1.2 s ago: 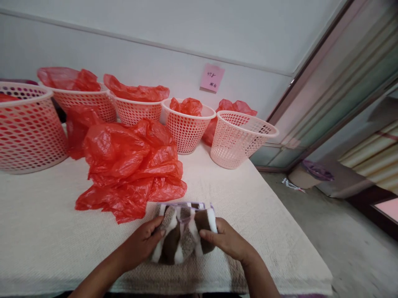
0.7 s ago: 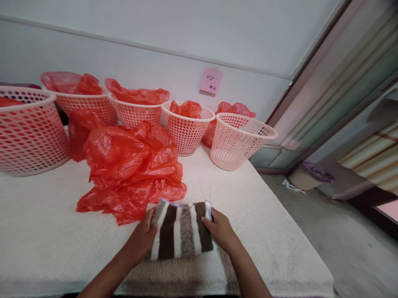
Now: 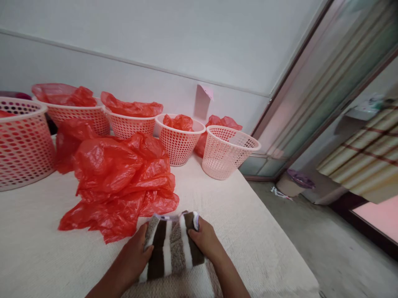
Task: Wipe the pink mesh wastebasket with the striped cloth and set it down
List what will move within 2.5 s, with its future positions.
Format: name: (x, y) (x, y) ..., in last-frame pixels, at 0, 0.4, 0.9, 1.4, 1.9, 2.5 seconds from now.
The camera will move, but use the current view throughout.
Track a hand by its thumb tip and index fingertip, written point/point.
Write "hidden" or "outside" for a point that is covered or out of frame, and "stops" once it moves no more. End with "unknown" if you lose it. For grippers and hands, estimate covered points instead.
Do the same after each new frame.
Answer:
pink mesh wastebasket with red bag: (180, 140) (180, 140) (180, 140) (180, 140) (179, 137) (182, 120)
left hand: (151, 243)/(150, 220) (152, 239)/(153, 221) (146, 240)/(146, 229) (143, 240)/(149, 228) (143, 234)/(143, 230) unknown
right hand: (193, 232)/(189, 224) (179, 226)/(176, 215) (173, 226)/(168, 224) (174, 167)/(173, 162) (179, 142)/(180, 137) (175, 135)/(178, 139)

